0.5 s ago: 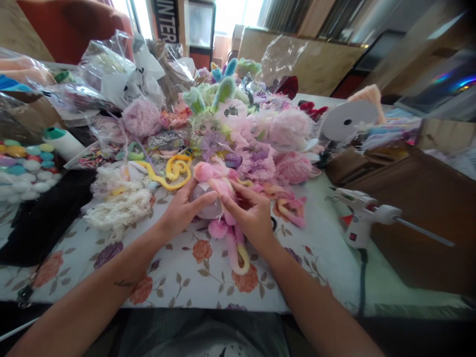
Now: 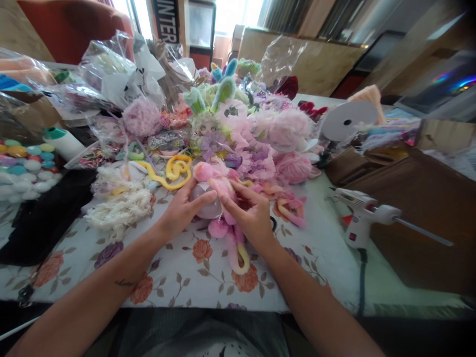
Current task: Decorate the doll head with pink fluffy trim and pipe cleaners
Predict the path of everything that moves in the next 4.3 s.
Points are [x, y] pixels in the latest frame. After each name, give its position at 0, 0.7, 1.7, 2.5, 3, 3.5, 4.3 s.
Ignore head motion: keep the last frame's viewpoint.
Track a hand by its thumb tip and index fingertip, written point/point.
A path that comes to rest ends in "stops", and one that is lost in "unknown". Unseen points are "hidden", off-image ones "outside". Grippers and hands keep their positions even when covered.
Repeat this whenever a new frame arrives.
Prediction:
doll head with pink fluffy trim: [213, 190] [210, 189] [209, 185] [202, 183] [199, 181] [196, 178] [201, 183]
pink and yellow fluffy strand: [234, 253] [233, 252] [242, 244] [228, 230] [193, 213] [171, 192] [168, 234]
right hand: [221, 196]/[225, 179] [220, 203]/[223, 177] [216, 211]/[221, 171] [227, 198]/[230, 199] [196, 219]/[191, 212] [174, 212]/[171, 206] [228, 206]/[219, 203]

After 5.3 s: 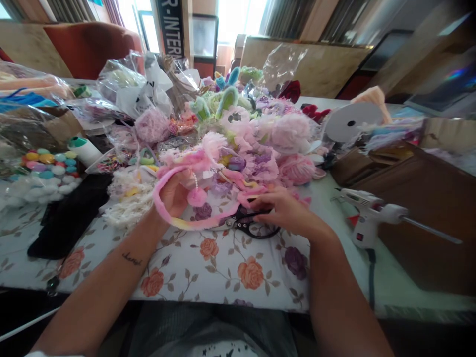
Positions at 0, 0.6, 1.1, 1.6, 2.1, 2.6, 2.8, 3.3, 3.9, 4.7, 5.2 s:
doll head with pink fluffy trim: [195, 167] [170, 160] [171, 161] [194, 168] [193, 168] [194, 168] stops
black-handled scissors: [246, 222] [261, 224] [296, 192] [224, 215] [221, 217] stops
pink and yellow fluffy strand: [173, 220] [168, 201] [167, 195] [176, 196] [176, 196] [177, 196] [177, 196] [179, 197] stops
left hand: [194, 169]/[190, 171] [162, 153]/[167, 150] [165, 156]/[169, 154] [193, 170]/[194, 173] [194, 170]/[190, 176] [195, 171]/[192, 176] [194, 172]/[193, 174] [196, 173]/[195, 176] stops
right hand: [253, 214]/[250, 209] [270, 227]/[268, 222] [293, 205]/[288, 202] [238, 223]/[227, 242] [229, 221]/[226, 246] [227, 222]/[228, 247] [226, 221]/[228, 246] [225, 223]/[225, 246] [224, 223]/[227, 247] [217, 227]/[225, 249] [224, 226]/[227, 248]

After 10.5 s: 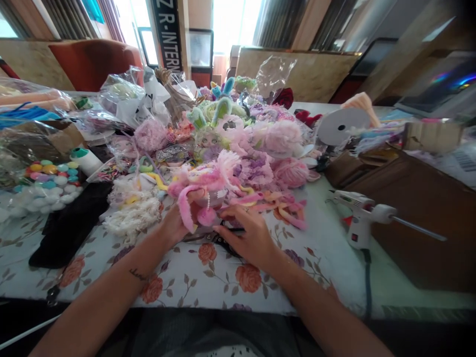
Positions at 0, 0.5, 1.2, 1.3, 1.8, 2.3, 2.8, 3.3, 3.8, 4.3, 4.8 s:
white hot glue gun: [361, 214] [361, 214] [361, 214] [361, 214] [380, 211] [249, 222] stops
right hand: [218, 225]/[220, 218] [218, 223]/[216, 214] [384, 235]/[439, 236] [371, 234]/[408, 234] [335, 223]/[345, 232] [229, 237]/[224, 234] [230, 233]/[227, 243] stops

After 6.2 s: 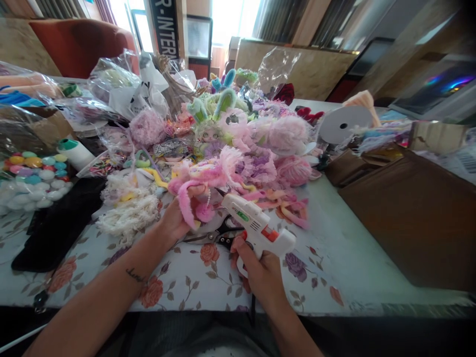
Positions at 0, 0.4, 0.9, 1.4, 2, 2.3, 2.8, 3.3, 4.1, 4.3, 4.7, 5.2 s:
doll head with pink fluffy trim: [205, 181] [205, 181] [205, 181] [205, 181] [204, 182] [195, 177] [198, 178] [196, 179] [191, 173] [192, 172] [197, 173] [202, 175]
white hot glue gun: [254, 222] [253, 222] [253, 223] [253, 223] [255, 223] [294, 226] [361, 208] [361, 211] [368, 211] stops
pink and yellow fluffy strand: [185, 207] [186, 207] [186, 207] [185, 207] [185, 207] [175, 203] [177, 203] [179, 206] [195, 195] [196, 194] [215, 197] [210, 201]
left hand: [206, 187]/[203, 187] [206, 188]/[203, 188] [205, 187]/[202, 187] [205, 186]/[202, 187] [203, 186]/[199, 185] [194, 180]/[194, 175] [196, 182]/[195, 175] [197, 180]/[194, 177] [209, 193]/[196, 183] [208, 193]/[198, 181] [209, 195]/[204, 180] [209, 199]/[204, 186]
right hand: [234, 234]/[234, 248] [234, 234]/[234, 249] [235, 235]/[234, 249] [236, 234]/[234, 250] [236, 232]/[232, 230] [275, 233]/[268, 233] [346, 212]/[349, 222] [350, 225]/[360, 227] [192, 203]/[205, 199] [186, 209]/[204, 199] [199, 200]/[208, 199] [212, 199]/[212, 198]

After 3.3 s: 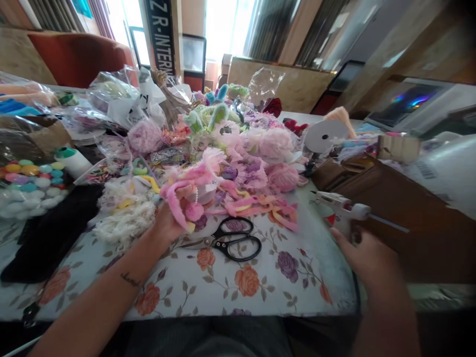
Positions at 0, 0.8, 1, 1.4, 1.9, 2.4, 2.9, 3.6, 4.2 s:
doll head with pink fluffy trim: [193, 185] [189, 180] [190, 178] [194, 179] [198, 181] [205, 182] [205, 183] [205, 188] [203, 190]
pink and yellow fluffy strand: [177, 211] [192, 200] [193, 199] [211, 202] [207, 206] [200, 207] [204, 208] [224, 209] [225, 206]
left hand: [194, 187]/[191, 183] [205, 198]/[193, 189] [204, 199]/[195, 187] [206, 200]/[201, 186] [205, 204]/[200, 192] [200, 194]/[195, 194] [201, 193]/[197, 194] [204, 196]/[203, 191] [205, 196]/[204, 188]
right hand: [334, 227]/[343, 229] [190, 208]/[202, 204] [185, 213]/[200, 204] [197, 205]/[204, 204] [208, 204]/[208, 203] [207, 207]/[204, 202] [208, 208]/[207, 206] [214, 202]/[216, 208] [215, 200]/[220, 208]

